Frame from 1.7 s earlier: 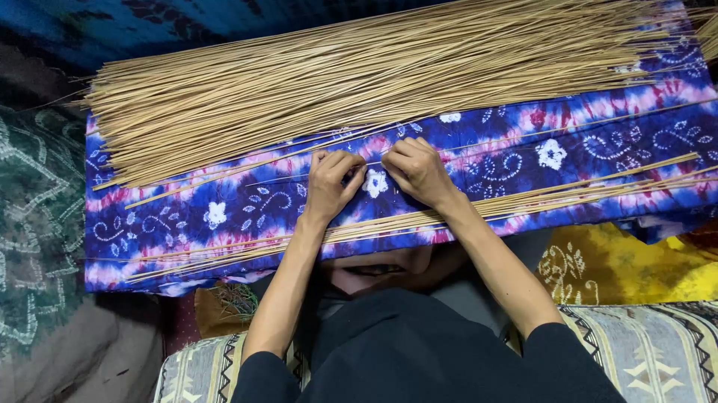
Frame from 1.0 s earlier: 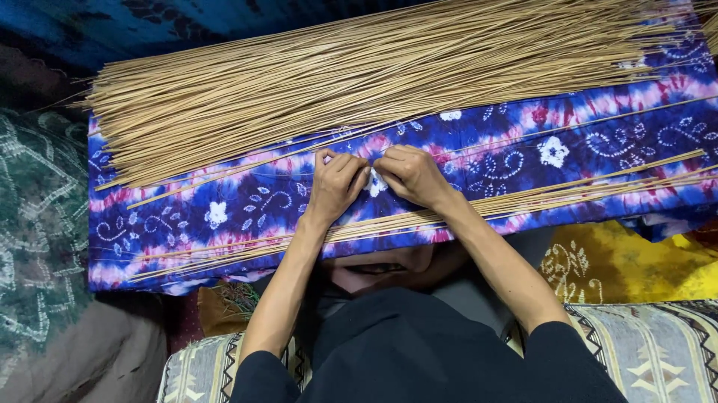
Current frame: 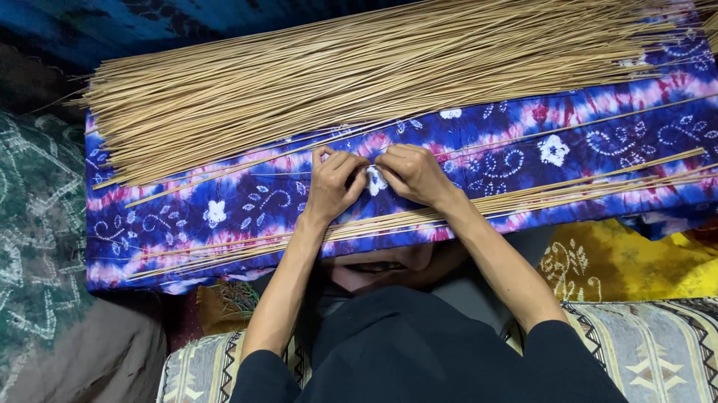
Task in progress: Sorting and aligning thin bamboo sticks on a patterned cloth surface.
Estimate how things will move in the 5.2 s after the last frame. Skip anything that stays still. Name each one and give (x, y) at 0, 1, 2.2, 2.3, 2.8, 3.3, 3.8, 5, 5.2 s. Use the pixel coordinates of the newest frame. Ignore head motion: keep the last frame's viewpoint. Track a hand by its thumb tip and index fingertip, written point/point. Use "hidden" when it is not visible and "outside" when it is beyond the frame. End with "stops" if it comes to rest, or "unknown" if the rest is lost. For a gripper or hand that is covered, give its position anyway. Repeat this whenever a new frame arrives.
left hand: (366, 167)/(368, 166) (361, 166)/(363, 165) (363, 165)/(364, 165) (360, 163)/(363, 166) (345, 153)/(341, 160) (363, 166)/(362, 161) (353, 161)/(356, 155) (217, 172)/(220, 187) (267, 162)/(260, 160)

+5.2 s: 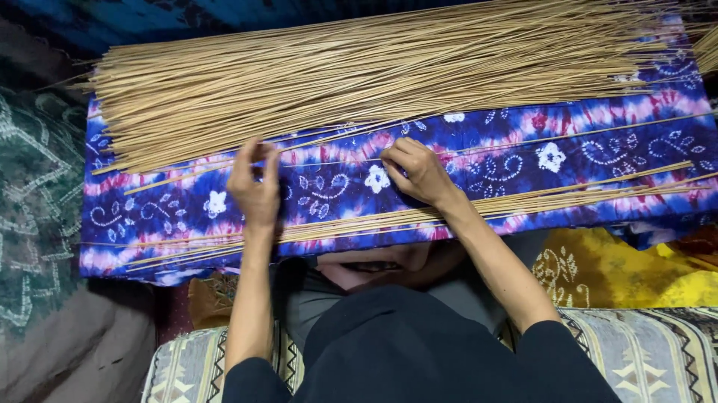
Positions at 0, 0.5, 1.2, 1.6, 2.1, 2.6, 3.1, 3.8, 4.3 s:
thin bamboo stick: (471, 151) (479, 148) (483, 152) (480, 155) (477, 151) (474, 153) (410, 160) (396, 163) (376, 164)
left hand: (275, 154)/(268, 151) (367, 160)/(367, 159) (357, 164)/(357, 162) (337, 168)/(337, 168) (346, 171)/(347, 170) (354, 169)/(355, 167) (344, 173)/(347, 170) (357, 171)/(358, 169) (364, 168)/(368, 166)

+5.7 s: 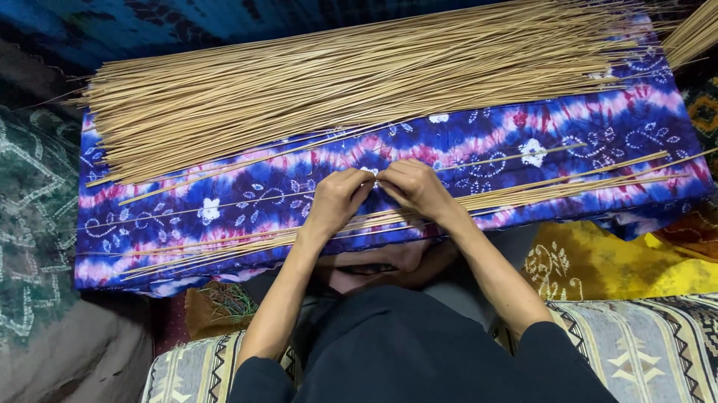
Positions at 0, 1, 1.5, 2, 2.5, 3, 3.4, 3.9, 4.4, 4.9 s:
thin bamboo stick: (337, 187) (333, 190) (378, 198) (386, 212) (388, 214) hidden hidden hidden hidden hidden
thin bamboo stick: (314, 146) (314, 146) (314, 146) (314, 146) (314, 146) (344, 133) (356, 131) (361, 126) stops
left hand: (373, 184)/(377, 181) (345, 193)/(345, 189) (398, 198)/(403, 196) (344, 219)/(343, 214) (345, 221)/(343, 211) (327, 142)/(329, 134) (337, 140)/(338, 136) (330, 131)/(332, 127) (317, 124)/(319, 119) (311, 125)/(317, 121)
right hand: (378, 180)/(379, 182) (509, 152)/(508, 148) (429, 200)/(425, 195) (507, 189)/(509, 187) (454, 213)/(457, 214) (424, 133)/(418, 127) (409, 119)/(408, 115) (407, 114)/(405, 110) (420, 103)/(415, 103) (425, 100)/(421, 98)

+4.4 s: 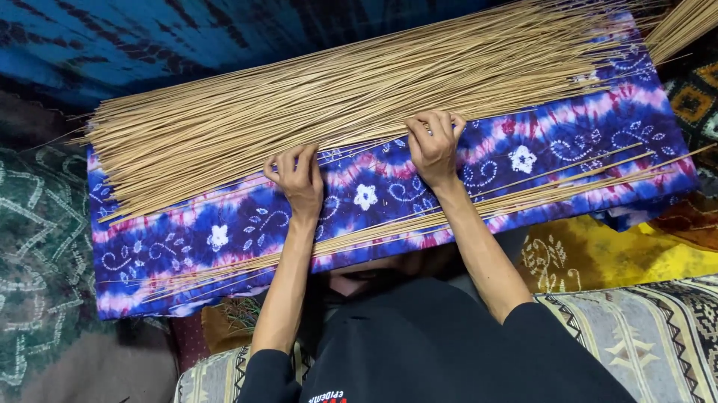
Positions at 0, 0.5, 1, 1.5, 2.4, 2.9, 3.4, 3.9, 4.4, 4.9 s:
thin bamboo stick: (359, 144) (358, 145) (353, 146) (358, 146) (297, 124) (248, 146) (366, 151) (340, 195) (268, 202) (234, 209)
left hand: (315, 151)/(316, 147) (309, 153)/(315, 149) (318, 152)/(318, 149) (330, 157)/(331, 154) (279, 97)/(286, 88) (235, 148)/(234, 140) (219, 191)/(217, 189) (186, 214)/(208, 210) (393, 175)/(396, 167) (379, 178)/(381, 171)
right hand: (412, 124)/(407, 125) (416, 122)/(413, 121) (460, 111)/(458, 102) (430, 113)/(437, 102) (324, 196)/(311, 183) (394, 136)/(392, 121) (521, 111)/(516, 106) (498, 133)/(492, 130) (407, 170)/(406, 169) (409, 170)/(403, 164)

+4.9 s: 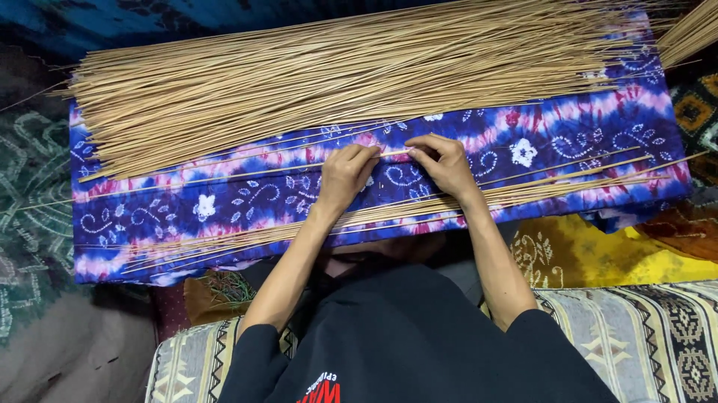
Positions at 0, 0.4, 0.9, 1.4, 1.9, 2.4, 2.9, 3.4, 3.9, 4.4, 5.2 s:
thin bamboo stick: (224, 178) (208, 183) (203, 183) (206, 180) (206, 183) (216, 185) (237, 184) (247, 180) (261, 179) (262, 177) (284, 174)
left hand: (377, 158)/(380, 151) (372, 154)/(375, 152) (370, 154)/(374, 151) (371, 153)/(374, 150) (372, 150)/(374, 147) (371, 151)/(376, 148) (368, 149)/(372, 147) (372, 152)/(376, 149) (344, 160)/(347, 157) stops
right hand: (408, 152)/(403, 145) (428, 135)/(421, 129) (417, 144)/(414, 140) (412, 147)/(411, 144) (428, 134)/(425, 135) (414, 141)/(412, 138) (403, 144)/(400, 139) (385, 151)/(381, 148) (400, 150)/(396, 146) (388, 159)/(386, 157) (394, 156)/(393, 154)

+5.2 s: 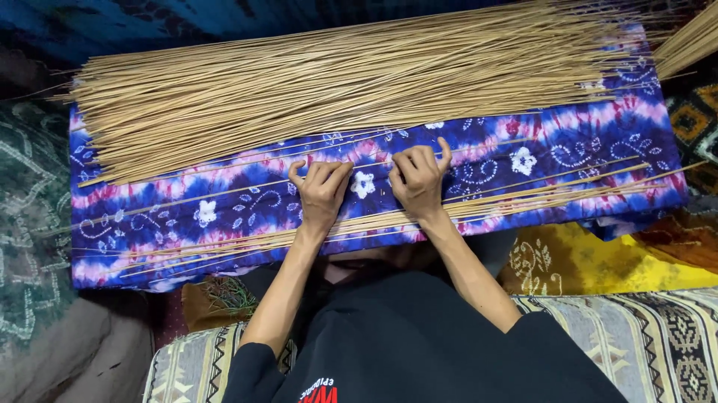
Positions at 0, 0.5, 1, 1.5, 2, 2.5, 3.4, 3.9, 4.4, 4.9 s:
thin bamboo stick: (286, 181) (320, 177) (329, 173) (365, 177) (370, 184) (385, 181) (380, 178) (393, 178) (424, 176) (451, 173)
left hand: (349, 167)/(352, 165) (349, 170)/(352, 167) (353, 171)/(357, 169) (348, 181)/(349, 180) (348, 188)/(348, 187) (323, 190)/(324, 190) (335, 186)/(335, 186) (331, 189)/(332, 189) (328, 194)/(329, 194) (336, 196)/(337, 196)
right hand: (396, 163)/(395, 161) (393, 165)/(390, 163) (386, 171)/(384, 168) (392, 174)/(390, 174) (394, 183)/(392, 181) (405, 180)/(405, 178) (392, 176)/(392, 176) (406, 177)/(407, 175) (401, 180)/(402, 179) (387, 186)/(386, 184)

